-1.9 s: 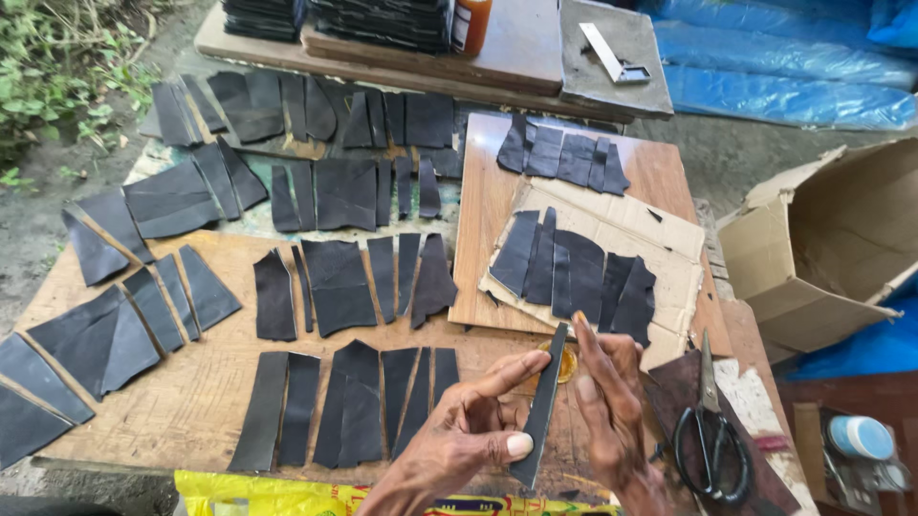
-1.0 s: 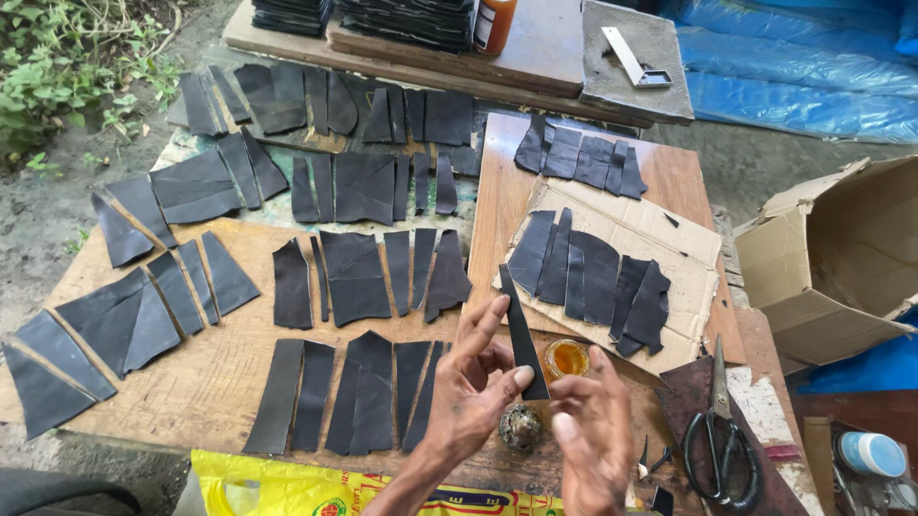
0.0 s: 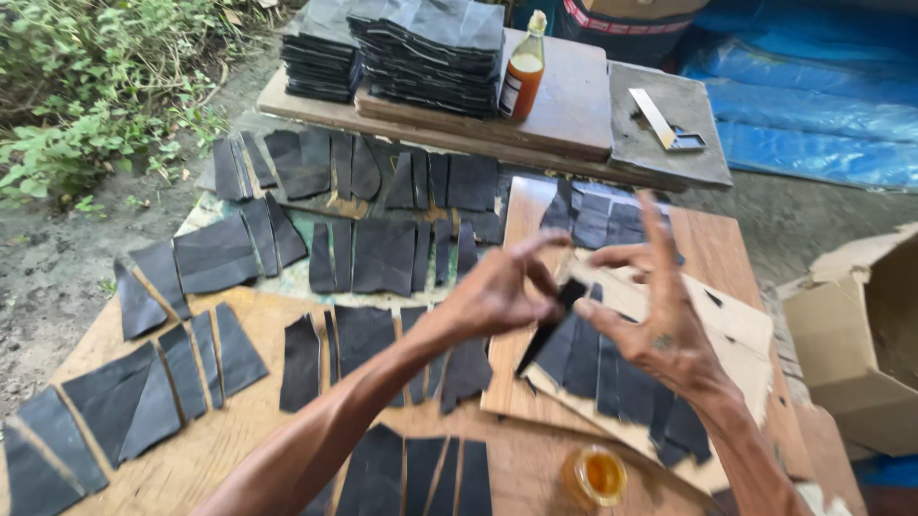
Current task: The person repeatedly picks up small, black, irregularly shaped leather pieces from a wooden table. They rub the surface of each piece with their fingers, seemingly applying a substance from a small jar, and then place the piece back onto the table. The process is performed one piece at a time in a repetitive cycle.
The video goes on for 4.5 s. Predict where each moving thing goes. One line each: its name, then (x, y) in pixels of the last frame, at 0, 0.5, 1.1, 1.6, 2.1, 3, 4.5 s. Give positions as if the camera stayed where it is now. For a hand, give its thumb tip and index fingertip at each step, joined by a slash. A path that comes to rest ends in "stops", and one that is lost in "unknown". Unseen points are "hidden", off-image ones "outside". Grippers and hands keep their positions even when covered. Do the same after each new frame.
narrow black leather strip: (549, 327) (513, 181) (500, 182) stops
tapered black leather piece with notched end: (686, 429) (686, 429) (686, 429) (686, 429) (686, 429) (686, 429) outside
left hand: (548, 313)/(565, 242) (513, 168)/(498, 142) (500, 171)/(493, 144) (509, 122)/(496, 106) (515, 129)/(503, 133) (679, 356)/(676, 332) outside
right hand: (587, 311)/(648, 197) (566, 258)/(584, 202) (526, 229)/(524, 166) (519, 229)/(524, 166) (544, 187)/(553, 134) (688, 446)/(748, 367) outside/(611, 515)

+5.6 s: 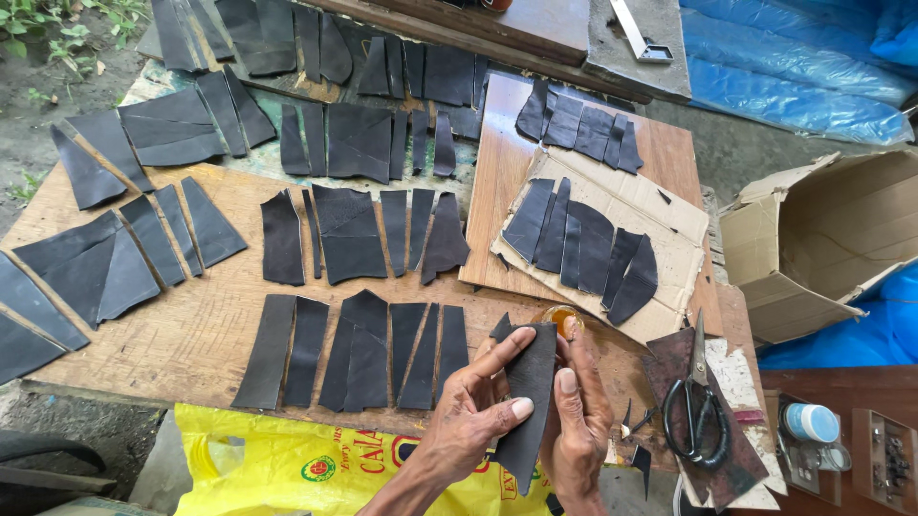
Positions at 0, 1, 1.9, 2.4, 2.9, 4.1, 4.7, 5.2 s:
tapered black leather piece with notched end: (526, 394) (527, 378) (527, 368) (528, 350) (528, 351) (529, 350) (534, 355) (537, 362)
left hand: (529, 408)/(532, 335) (533, 393)/(526, 319) (532, 384)/(526, 310) (543, 394)/(520, 288) (543, 398)/(523, 290) (548, 397)/(527, 287) (544, 393)/(541, 297) (544, 399)/(544, 304)
right hand: (569, 374)/(577, 330) (566, 409)/(559, 361) (561, 417)/(560, 369) (605, 432)/(565, 356) (607, 426)/(563, 363) (576, 417)/(566, 366) (582, 405)/(568, 373) (590, 383)/(574, 356)

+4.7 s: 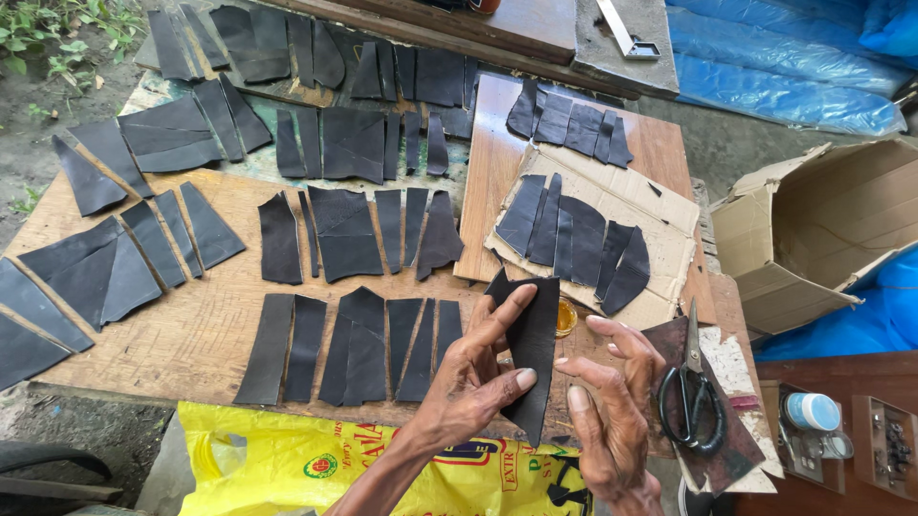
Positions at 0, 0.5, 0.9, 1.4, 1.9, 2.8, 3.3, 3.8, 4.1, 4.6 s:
tapered black leather piece with notched end: (531, 348) (534, 356) (526, 345) (518, 334) (524, 330) (497, 315) (500, 328) (516, 317) stops
left hand: (538, 380)/(534, 288) (538, 386)/(537, 295) (537, 375)/(524, 283) (530, 362)/(510, 276) (543, 371)/(512, 267) (515, 349)/(478, 263) (515, 367)/(495, 290) (532, 371)/(508, 274) stops
right hand: (575, 392)/(561, 361) (582, 370)/(567, 345) (570, 399)/(559, 362) (599, 403)/(557, 390) (584, 421)/(556, 348) (599, 355)/(582, 332) (586, 335)/(564, 327) (551, 379)/(554, 329) (549, 378)/(550, 333) (548, 385)/(540, 341)

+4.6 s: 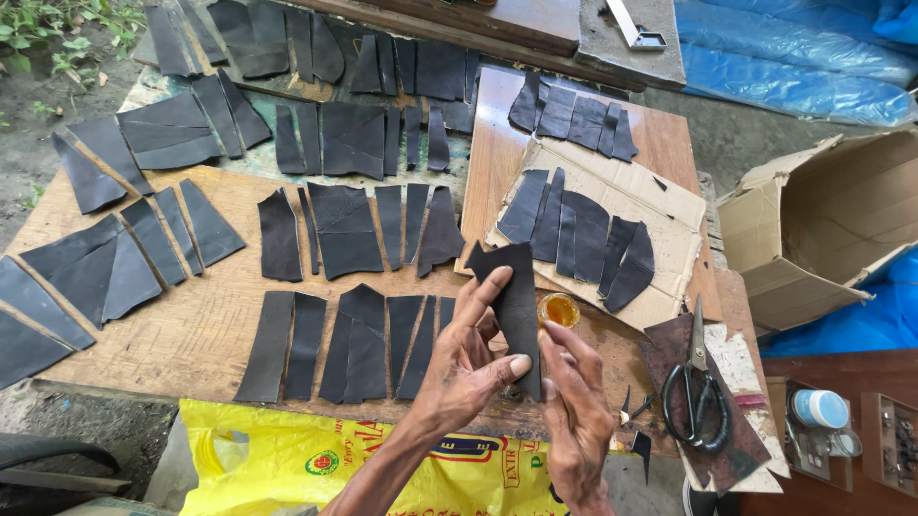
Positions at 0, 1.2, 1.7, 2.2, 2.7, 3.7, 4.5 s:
tapered black leather piece with notched end: (516, 314) (499, 302) (505, 304) (528, 338) (539, 366) (547, 354) (554, 362)
left hand: (536, 366)/(508, 270) (513, 354)/(487, 260) (518, 360)/(495, 263) (524, 394)/(527, 292) (503, 420)/(544, 325) (550, 414)/(554, 310) (549, 421)/(561, 329)
right hand: (551, 383)/(542, 339) (557, 438)/(546, 387) (553, 414)/(537, 357) (541, 375)/(551, 319) (584, 346)/(596, 302) (592, 341)/(583, 333) (603, 325)/(604, 313)

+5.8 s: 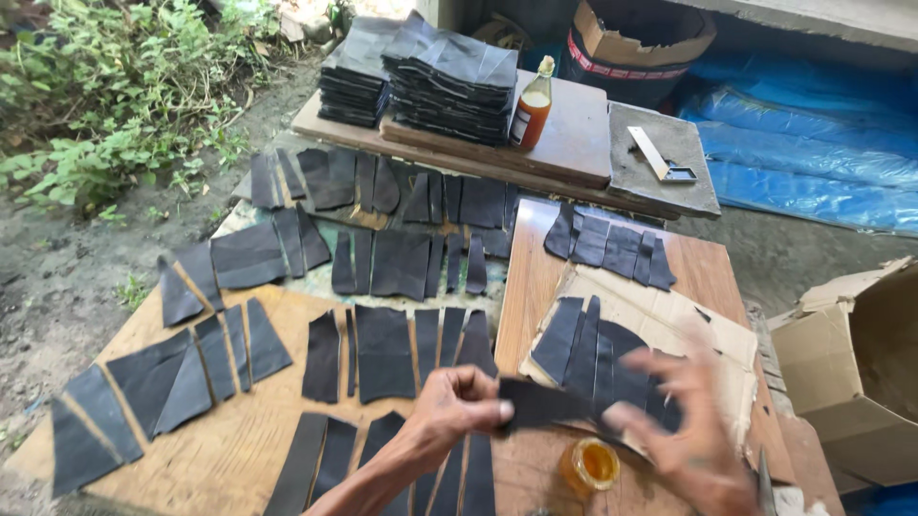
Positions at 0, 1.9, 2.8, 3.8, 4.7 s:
tapered black leather piece with notched end: (552, 406) (531, 195) stops
black leather strip with one wide rounded end: (559, 232) (559, 232) (559, 232) (575, 200) (580, 197)
left hand: (505, 407)/(493, 404) (530, 213)/(536, 225) (545, 290)/(551, 277) (566, 223)/(557, 212) (562, 217)/(557, 211)
right hand: (616, 412)/(677, 323) (661, 440)/(680, 423) (747, 448)/(792, 423) (617, 264)/(632, 230) (591, 235)/(603, 198)

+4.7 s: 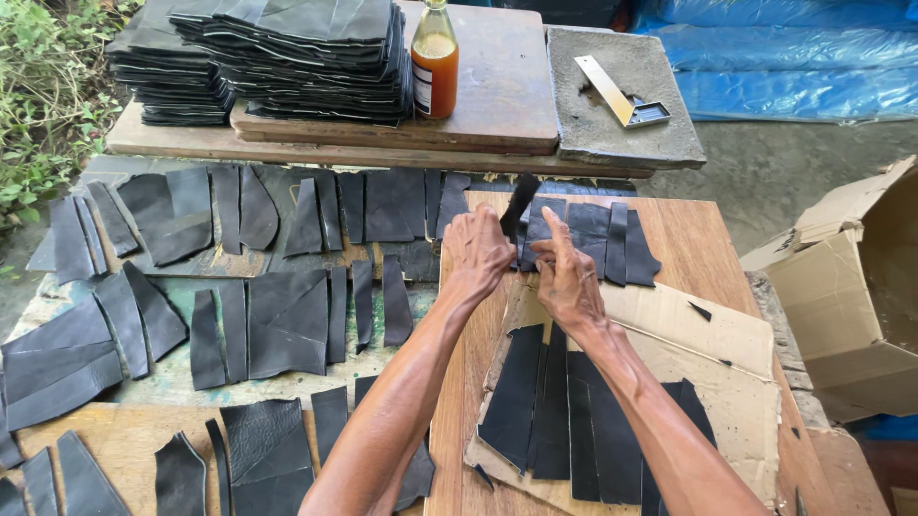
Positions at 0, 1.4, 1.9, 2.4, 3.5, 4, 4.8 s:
black leather strip with one wide rounded end: (516, 209) outside outside outside outside outside outside
left hand: (499, 239)/(490, 232) outside outside outside outside unknown
right hand: (541, 264)/(548, 209) outside outside outside outside outside outside

